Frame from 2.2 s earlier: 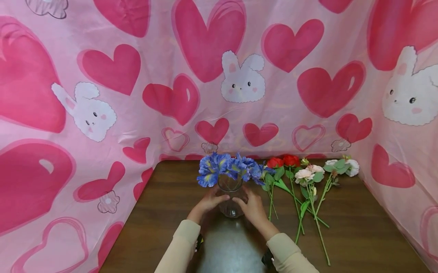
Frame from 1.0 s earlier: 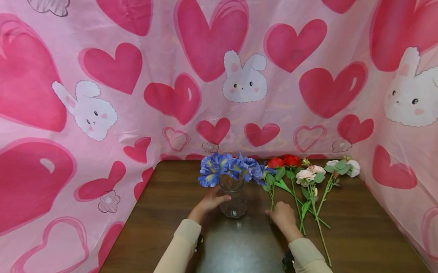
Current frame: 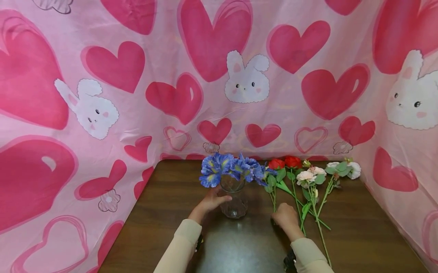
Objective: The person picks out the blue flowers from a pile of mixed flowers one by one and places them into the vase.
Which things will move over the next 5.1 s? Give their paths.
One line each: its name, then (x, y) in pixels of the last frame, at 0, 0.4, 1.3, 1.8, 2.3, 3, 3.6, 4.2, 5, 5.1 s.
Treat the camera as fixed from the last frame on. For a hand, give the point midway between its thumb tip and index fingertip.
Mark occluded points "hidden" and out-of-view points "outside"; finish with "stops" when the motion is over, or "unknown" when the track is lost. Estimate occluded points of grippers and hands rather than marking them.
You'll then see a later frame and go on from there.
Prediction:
blue iris flower: (267, 184) (267, 184) (267, 184) (267, 184) (267, 186) (267, 186) (266, 184) (270, 174) (275, 151) (275, 149)
red rose with leafy stem: (275, 184) (280, 183) (285, 185) stops
left hand: (231, 192) (231, 192) (231, 192) (231, 192) (231, 192) (231, 192) (231, 192) (231, 191) (217, 186) (215, 184)
right hand: (278, 221) (288, 216) (293, 218) (280, 213) (278, 215) (282, 217) (283, 215) (280, 208) (281, 192) (280, 191)

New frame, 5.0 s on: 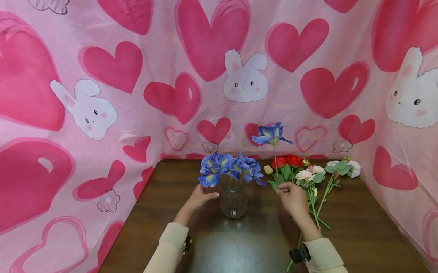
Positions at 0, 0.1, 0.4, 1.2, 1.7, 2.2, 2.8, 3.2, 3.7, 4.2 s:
blue iris flower: (274, 150) (274, 149) (271, 143) (240, 142) (227, 150) (225, 153) (223, 156) (219, 154) (214, 155) (218, 168)
left hand: (217, 185) (214, 184) (204, 176) (215, 158) (227, 160) (227, 161) (225, 162) (222, 158) (219, 155) (220, 172)
right hand: (280, 191) (280, 190) (275, 186) (251, 190) (242, 197) (241, 199) (240, 201) (239, 200) (241, 200) (241, 196)

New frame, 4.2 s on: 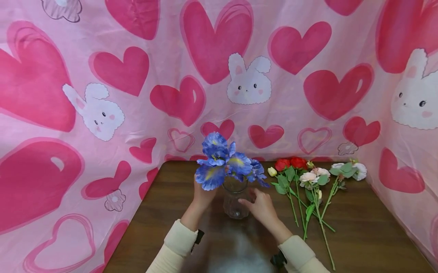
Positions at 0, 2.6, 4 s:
blue iris flower: (222, 168) (240, 194) (238, 194)
left hand: (224, 173) (229, 191) (224, 167)
right hand: (244, 196) (245, 197) (280, 170)

